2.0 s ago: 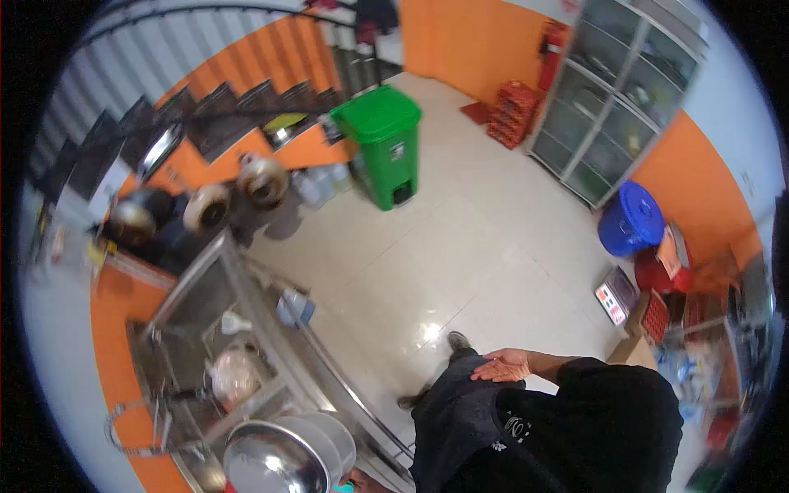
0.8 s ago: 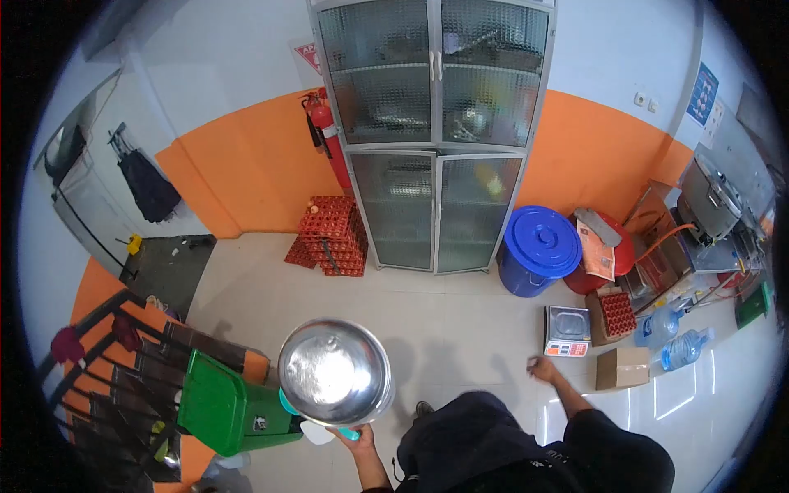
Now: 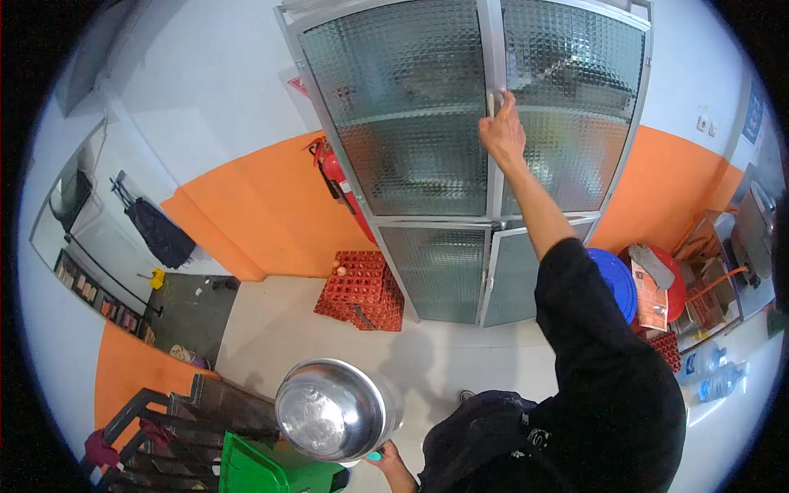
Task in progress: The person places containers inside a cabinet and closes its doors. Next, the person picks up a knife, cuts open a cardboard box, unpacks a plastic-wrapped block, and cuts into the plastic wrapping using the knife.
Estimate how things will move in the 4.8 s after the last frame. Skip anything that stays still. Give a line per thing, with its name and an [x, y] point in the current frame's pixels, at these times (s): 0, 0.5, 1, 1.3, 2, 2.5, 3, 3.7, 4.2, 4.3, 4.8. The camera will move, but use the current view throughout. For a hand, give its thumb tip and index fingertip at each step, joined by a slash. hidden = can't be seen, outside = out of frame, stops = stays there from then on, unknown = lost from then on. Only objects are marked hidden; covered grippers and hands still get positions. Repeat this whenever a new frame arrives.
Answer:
stainless steel bowl: [329, 410] [333, 405] [387, 421] [431, 390] [495, 326] [530, 281] [537, 229] [512, 221] [508, 211] [510, 212] [506, 182]
stacked clear plastic containers: [390, 407] [394, 410] [442, 437] [459, 446] [506, 384] [533, 339] [518, 277] [497, 265] [491, 254] [493, 256] [508, 270]
bunch of teal and white scoops: [357, 460] [356, 457] [375, 475] [387, 436] [439, 359] [448, 290] [394, 134] [396, 157] [393, 146] [393, 145] [412, 127]
frosted glass cabinet door: [567, 108] [675, 181] [686, 155] stops
left hand: [350, 444]/[355, 430] [345, 441]/[354, 428] [399, 459]/[398, 449] [406, 429]/[420, 420] [448, 369]/[459, 368] [448, 312]/[450, 315] [398, 153]/[392, 153] [405, 143]/[391, 137] [402, 163]/[389, 145] [400, 169]/[390, 152] [479, 183]/[471, 170]
right hand: [483, 121]/[509, 92] [666, 248]/[702, 238] [500, 402]/[499, 384] [487, 388]/[460, 393] [541, 338]/[519, 339] [567, 302]/[546, 300] [561, 254]/[543, 248] [537, 247]/[520, 238] [529, 239]/[513, 231] [530, 240]/[514, 232] unknown

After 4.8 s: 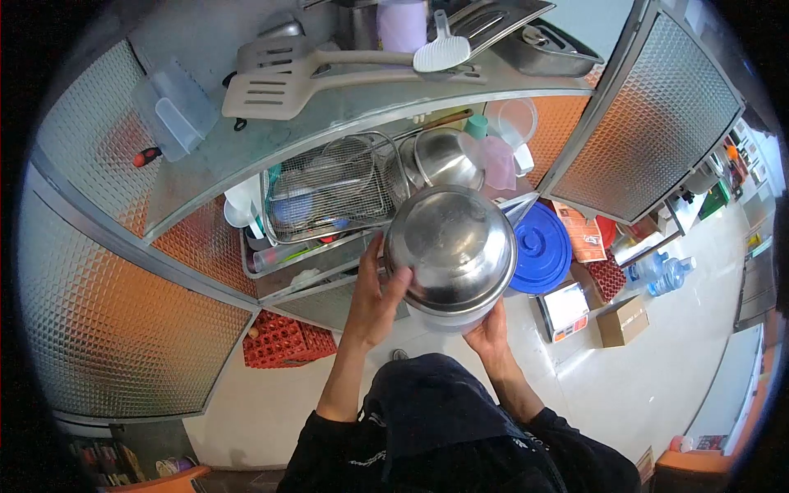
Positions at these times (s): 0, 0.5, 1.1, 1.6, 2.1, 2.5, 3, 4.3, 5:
stainless steel bowl: [450, 250] [469, 280] [467, 287] [501, 290] [468, 240] [269, 42] outside hidden outside
stacked clear plastic containers: [463, 329] [489, 341] [488, 351] [495, 347] [515, 299] [513, 280] [519, 285] [528, 269] [425, 127]
clear plastic measuring jug: [175, 111] [175, 111] [175, 111] [175, 111] [175, 111] [175, 111] [175, 111] [175, 111] [182, 80]
left hand: [412, 274]/[380, 232] [461, 283]/[429, 245] [468, 301]/[427, 258] [509, 322]/[460, 245] [429, 258]/[399, 210] [179, 62]/[196, 59] outside [422, 99]/[408, 57] [194, 117]/[188, 95]

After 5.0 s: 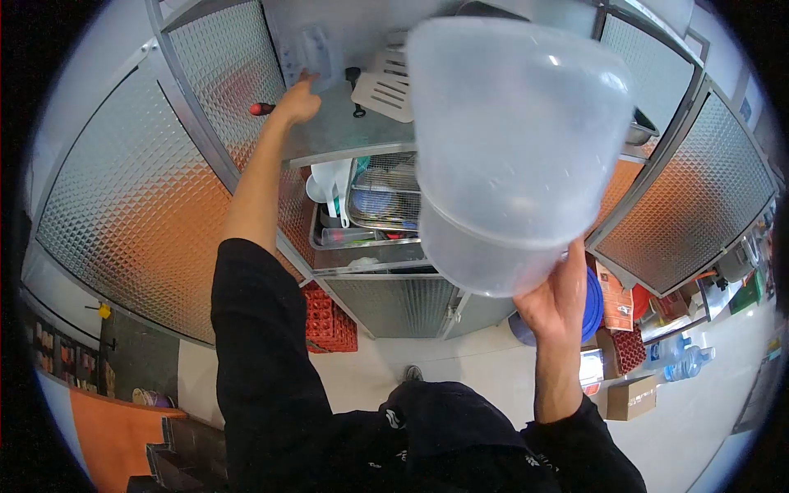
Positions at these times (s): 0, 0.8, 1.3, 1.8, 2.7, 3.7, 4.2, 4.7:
stacked clear plastic containers: [512, 158] [272, 79] [289, 76] [297, 68] [297, 68] [297, 68] hidden hidden
frosted glass cabinet door: [136, 210] [136, 210] [136, 210] [136, 210] [136, 210] [283, 176] [361, 169] [316, 110]
frosted glass cabinet door: [688, 191] [688, 191] [688, 191] [688, 191] [688, 191] [679, 182] [675, 179] [682, 185]
beige slotted spatula: [397, 99] [397, 99] [397, 99] [432, 103] stops
left hand: [314, 93]/[311, 72] [278, 124]/[214, 104] [288, 127]/[272, 103] [310, 272]/[303, 259] [159, 329]/[149, 334] unknown
right hand: [579, 217]/[536, 200] [340, 94]/[314, 135] [425, 132]/[432, 131] [491, 135]/[486, 116] [503, 179]/[497, 160] unknown

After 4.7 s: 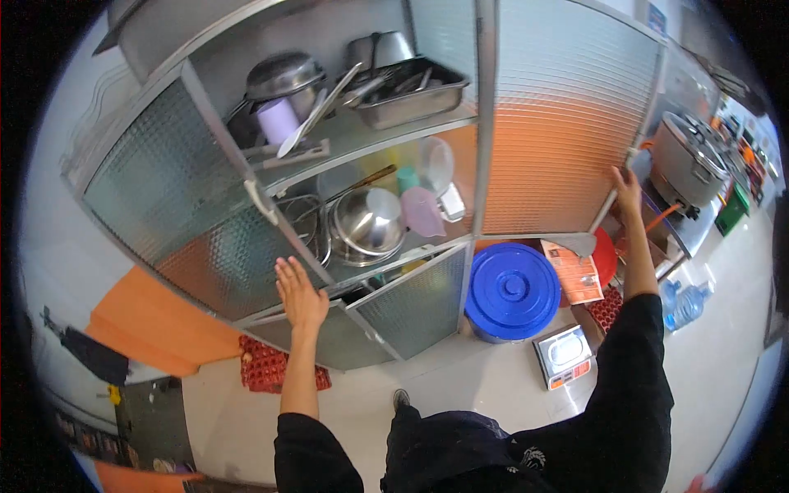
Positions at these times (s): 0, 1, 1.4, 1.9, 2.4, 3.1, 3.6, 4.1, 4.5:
frosted glass cabinet door: [185, 203] [229, 198] [229, 198] [229, 198] hidden hidden hidden hidden hidden
frosted glass cabinet door: [570, 123] [369, 143] [362, 139] [391, 160] [391, 160] hidden hidden hidden hidden
left hand: [316, 290]/[290, 259] [316, 465]/[314, 464] [305, 435]/[305, 431] [418, 457]/[426, 451] outside/[530, 489] [666, 410]/[657, 406] [692, 368]/[686, 370] [776, 279]/[775, 278] [768, 247]/[766, 246]
right hand: [615, 169]/[621, 166] [302, 285]/[309, 263] [308, 293]/[315, 267] [451, 487]/[449, 475] outside outside [692, 458]/[688, 461] [741, 365]/[739, 367] [743, 349]/[740, 353]

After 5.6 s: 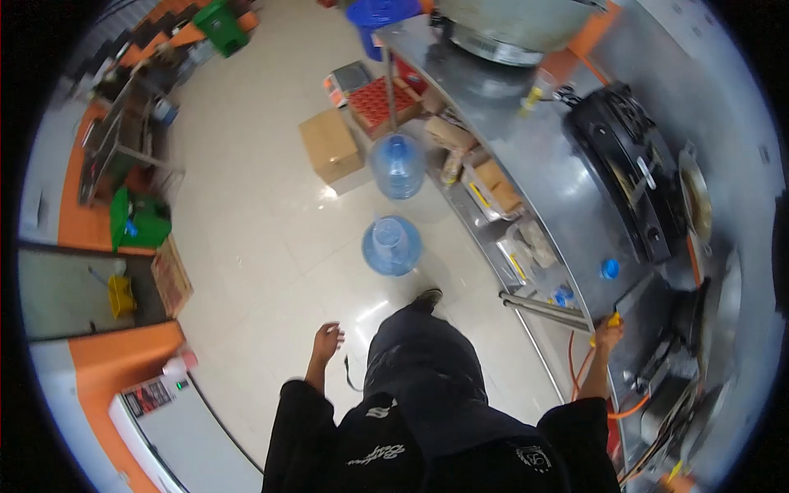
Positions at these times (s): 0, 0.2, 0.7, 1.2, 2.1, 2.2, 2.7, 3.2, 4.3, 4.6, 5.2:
large yellow-handled knife: [625, 304] [616, 317] [415, 317] [318, 185] [332, 174] [334, 177] [340, 176] [340, 188] [335, 180] stops
left hand: [338, 330]/[339, 326] [330, 403]/[332, 405] [250, 370]/[254, 372] [227, 217]/[231, 216] [326, 138]/[329, 140] [333, 136]/[336, 138] [349, 144]/[352, 146] [343, 148]/[348, 156] [347, 153]/[350, 156] stops
right hand: [607, 316]/[620, 317] [611, 319]/[607, 323] [417, 355]/[422, 351] [325, 208]/[327, 214] [330, 191]/[330, 197] [331, 194]/[330, 201] [343, 193]/[343, 199] [340, 206]/[341, 210] [331, 197]/[333, 201] stops

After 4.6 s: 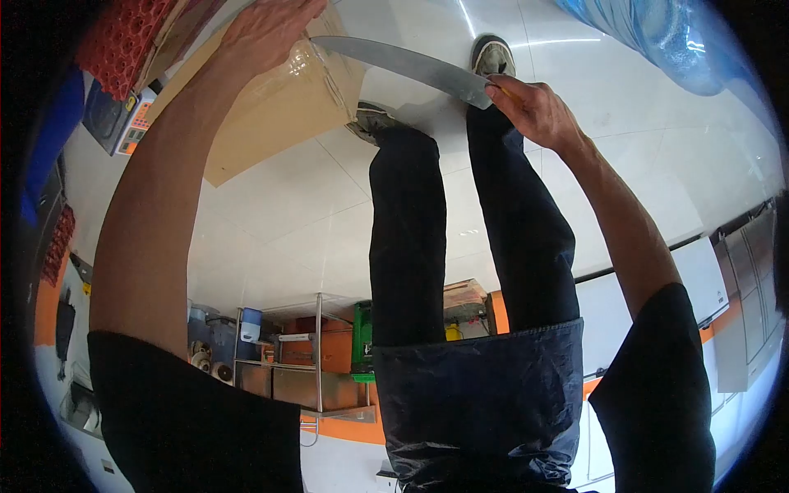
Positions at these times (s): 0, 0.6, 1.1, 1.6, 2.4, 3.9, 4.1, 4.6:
large yellow-handled knife: [425, 70] [417, 65] [427, 43] [431, 59] [441, 89] [294, 124] [299, 132] [339, 141]
taped cardboard box: [261, 96] [264, 96] [262, 95] [262, 98] [269, 95] [260, 111] [253, 112] [225, 114]
left hand: [284, 23]/[309, 4] [297, 25]/[311, 4] [275, 40]/[300, 25] [298, 35]/[304, 31] [294, 40]/[301, 36] [296, 59]/[298, 54] [277, 37]/[283, 30] [195, 39]/[204, 6]
right hand: [491, 92]/[491, 84] [480, 88]/[479, 80] [493, 51]/[488, 45] [502, 72]/[501, 62] [492, 97]/[491, 87] [276, 155]/[289, 157] [285, 157]/[297, 162] [331, 175]/[344, 175]

